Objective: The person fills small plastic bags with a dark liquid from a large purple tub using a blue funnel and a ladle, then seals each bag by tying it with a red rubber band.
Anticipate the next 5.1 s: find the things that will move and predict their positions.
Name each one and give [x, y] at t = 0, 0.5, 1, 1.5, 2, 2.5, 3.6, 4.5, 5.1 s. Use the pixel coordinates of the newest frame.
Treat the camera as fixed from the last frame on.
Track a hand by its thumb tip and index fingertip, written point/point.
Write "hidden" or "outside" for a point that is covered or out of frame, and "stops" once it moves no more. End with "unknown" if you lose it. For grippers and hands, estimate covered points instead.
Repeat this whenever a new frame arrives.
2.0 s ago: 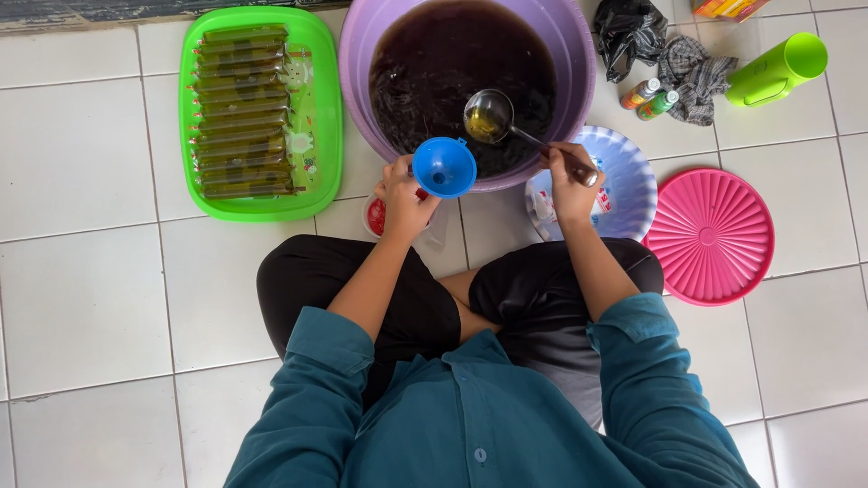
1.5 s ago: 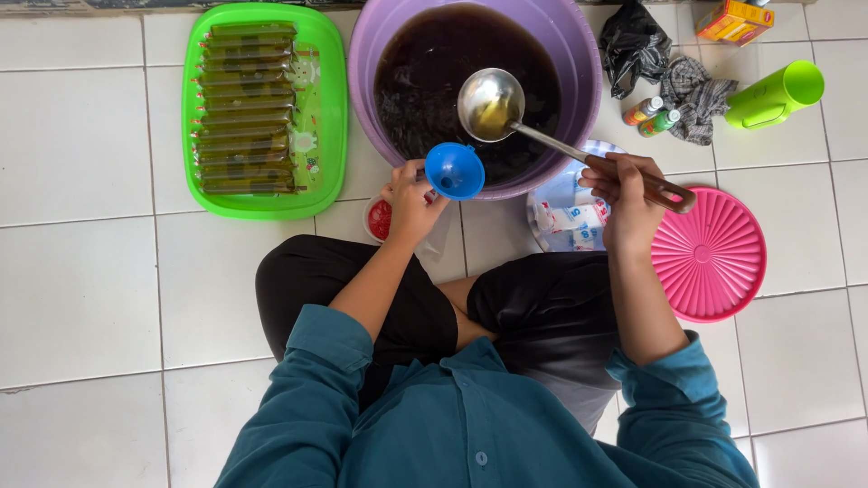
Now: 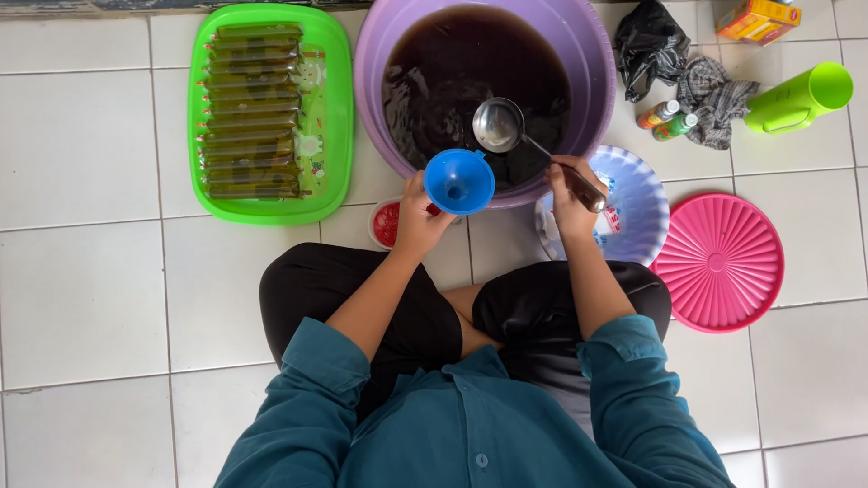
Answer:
metal ladle with wooden handle: [532, 144] [540, 145] [575, 157] [532, 197] [548, 177] [545, 144] [555, 179] [571, 123] [538, 152]
right hand: [554, 163]/[552, 159] [579, 157]/[572, 157] [656, 178]/[641, 175] [588, 249]/[584, 236] [621, 238]/[608, 224] [565, 160]/[567, 157] [624, 211]/[616, 205] [605, 158]/[601, 152] [563, 160]/[560, 157]

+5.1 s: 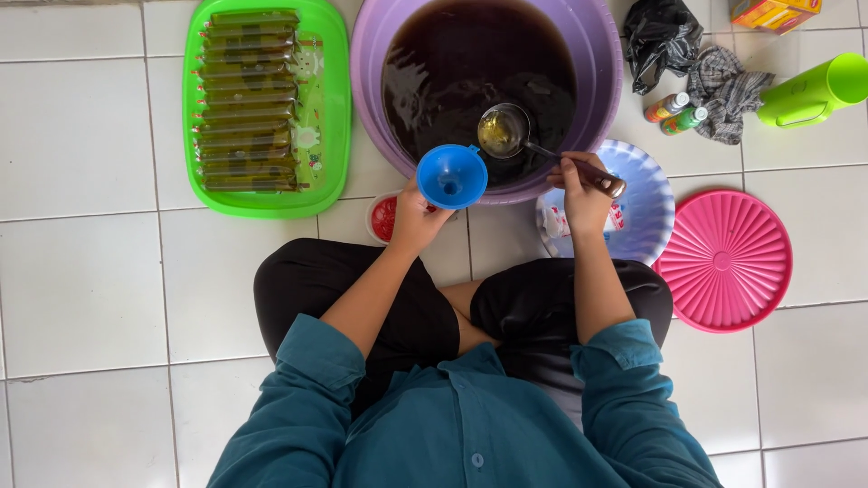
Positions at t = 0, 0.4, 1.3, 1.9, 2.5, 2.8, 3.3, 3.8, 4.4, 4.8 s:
metal ladle with wooden handle: [538, 149] [563, 151] [525, 210] [549, 176] [484, 219] [489, 202] [485, 209] [492, 215] stops
blue plastic funnel: [452, 176] [450, 175] [451, 191] [451, 176] [445, 167] [447, 171] [452, 177] [451, 177] [507, 119] [621, 168]
left hand: [462, 191]/[452, 198] [461, 190]/[448, 199] [462, 195]/[450, 197] [459, 196]/[450, 194] [453, 196]/[447, 190] [454, 195]/[444, 191] [457, 195]/[449, 196] [458, 193]/[449, 195] [451, 191]/[457, 187] [467, 202]/[470, 199]
right hand: [564, 158]/[561, 155] [617, 160]/[606, 160] [566, 240]/[564, 228] [625, 208]/[611, 197] [478, 276]/[465, 265] [464, 258]/[460, 235] [479, 247]/[473, 251] [516, 228]/[515, 223] [526, 124]/[519, 139] [631, 175]/[637, 176]

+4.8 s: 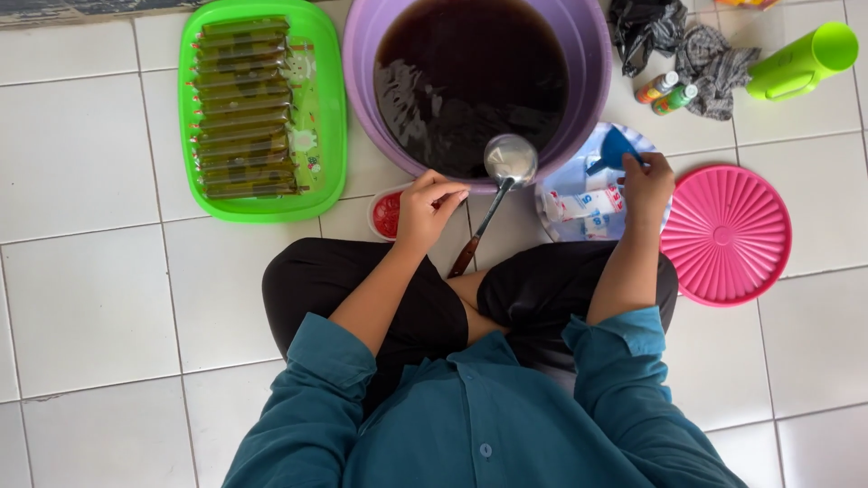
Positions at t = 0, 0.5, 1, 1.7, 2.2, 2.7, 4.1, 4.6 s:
blue plastic funnel: [614, 150] [583, 175] stops
narrow clear plastic bag of dark liquid: [434, 202] [412, 203] [338, 181] [339, 182] [330, 193] [441, 220] [461, 160] [462, 168]
left hand: [466, 191]/[469, 188] [409, 176]/[409, 174] [327, 162]/[323, 157] [332, 164]/[331, 158] [363, 179]/[359, 173] [454, 198]/[454, 188] [441, 126]/[469, 122] [463, 140]/[473, 134]
right hand: [625, 156]/[630, 157] [519, 182]/[508, 181] [413, 213]/[410, 212] [409, 207]/[405, 205] [414, 205]/[412, 194] [454, 210]/[456, 207] [476, 117]/[477, 120] [481, 139]/[483, 141]

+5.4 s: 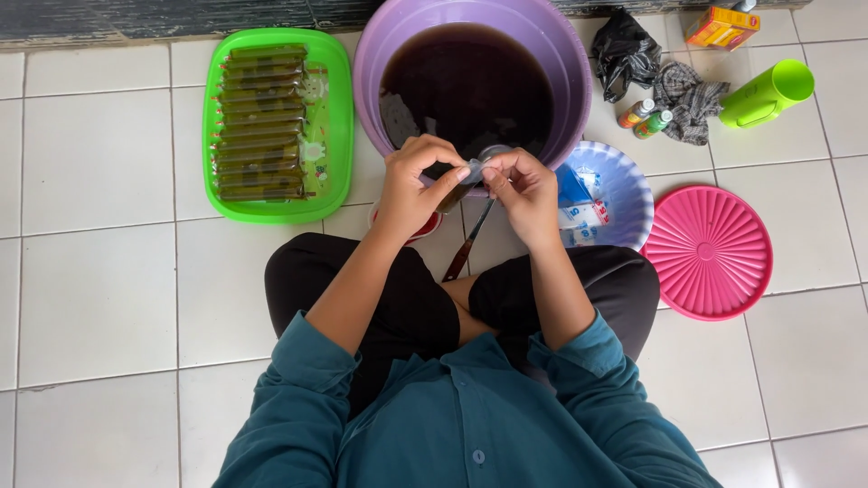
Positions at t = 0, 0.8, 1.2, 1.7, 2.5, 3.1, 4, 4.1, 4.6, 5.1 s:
narrow clear plastic bag of dark liquid: [458, 188] [461, 203] [464, 195] [461, 183] [465, 194] [467, 183] [516, 171] [474, 160] [441, 138] [513, 163]
red rubber band: hidden hidden hidden hidden [478, 157] [486, 174] [527, 180] [532, 180] [559, 184] [537, 175]
left hand: [470, 167]/[468, 168] [473, 183]/[474, 180] [483, 170]/[484, 170] [477, 158]/[477, 136] [480, 185]/[477, 179] [470, 173]/[470, 174] [517, 172]/[514, 168] [567, 190]/[575, 178] [537, 162]/[529, 161] [516, 149]/[517, 149]
right hand: [485, 168]/[486, 170] [474, 165]/[472, 165] [498, 158]/[491, 154] [475, 169]/[483, 161] [478, 169]/[481, 143] [517, 156]/[516, 153] [642, 238]/[636, 229] [561, 315]/[572, 310] [576, 195]/[600, 217] [571, 206]/[590, 222]

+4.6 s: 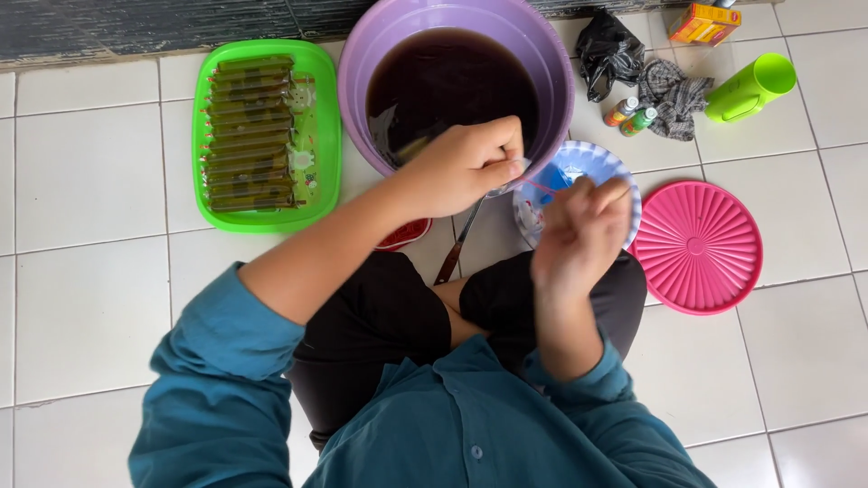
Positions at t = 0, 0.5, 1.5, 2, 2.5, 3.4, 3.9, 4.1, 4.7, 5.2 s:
narrow clear plastic bag of dark liquid: [423, 146] [496, 168] [567, 350] [540, 267] [500, 276] [436, 297] [443, 160] [421, 213] [467, 181] [451, 223]
red rubber band: [542, 187] [521, 178] hidden hidden hidden hidden [489, 198] [486, 193] [476, 177] [505, 163]
left hand: [518, 167]/[510, 166] [498, 154]/[499, 154] [568, 239]/[558, 242] [517, 185]/[510, 194] [470, 194]/[473, 197] [503, 270]/[501, 278] [472, 170]/[474, 174] [467, 183]/[467, 181] [482, 188]/[485, 182] [484, 203]/[480, 208]
right hand: [559, 197]/[584, 218] [555, 208]/[575, 223] [555, 196]/[565, 197] [500, 196]/[530, 188] [477, 222]/[482, 211] [421, 309]/[415, 318] [528, 218]/[515, 204] [476, 196]/[471, 173] [481, 184]/[485, 178] [515, 191]/[514, 158]

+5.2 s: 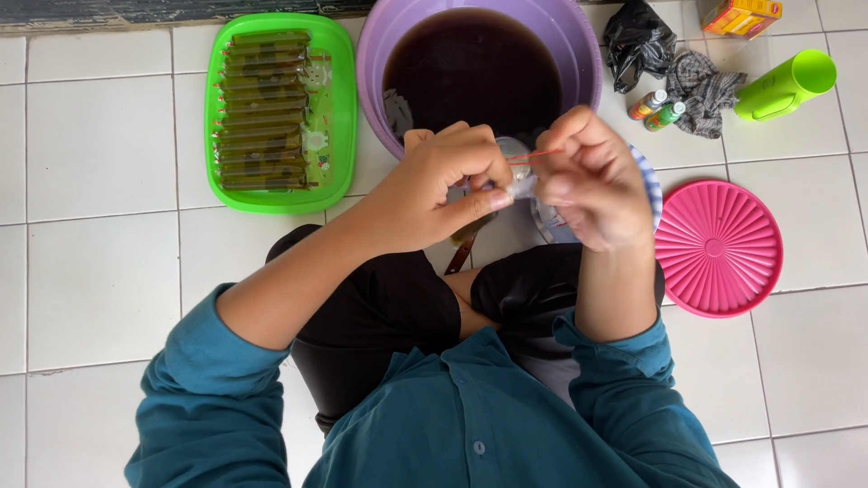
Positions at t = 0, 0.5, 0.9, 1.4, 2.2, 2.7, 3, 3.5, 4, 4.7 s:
narrow clear plastic bag of dark liquid: [475, 217] [477, 180] [481, 200] [516, 169] [645, 174] [607, 201] [505, 108] [522, 144] [502, 214] [469, 168]
red rubber band: [534, 156] [530, 156] [538, 162] [565, 175] [544, 188] [500, 187] hidden hidden hidden hidden
left hand: [511, 197]/[506, 202] [476, 193]/[470, 195] [497, 169]/[481, 187] [527, 168]/[515, 176] [586, 171]/[583, 174] [556, 153]/[538, 160] [524, 155]/[512, 165] [512, 188]/[500, 203] [517, 185]/[506, 194] [473, 142]/[466, 149]
right hand: [543, 186]/[544, 151] [640, 163]/[609, 134] [663, 180]/[633, 150] [677, 227]/[660, 186] [480, 244]/[486, 262] [445, 241]/[455, 252] [549, 212]/[552, 220] [537, 182]/[545, 138] [509, 195]/[551, 134] [470, 158]/[482, 145]

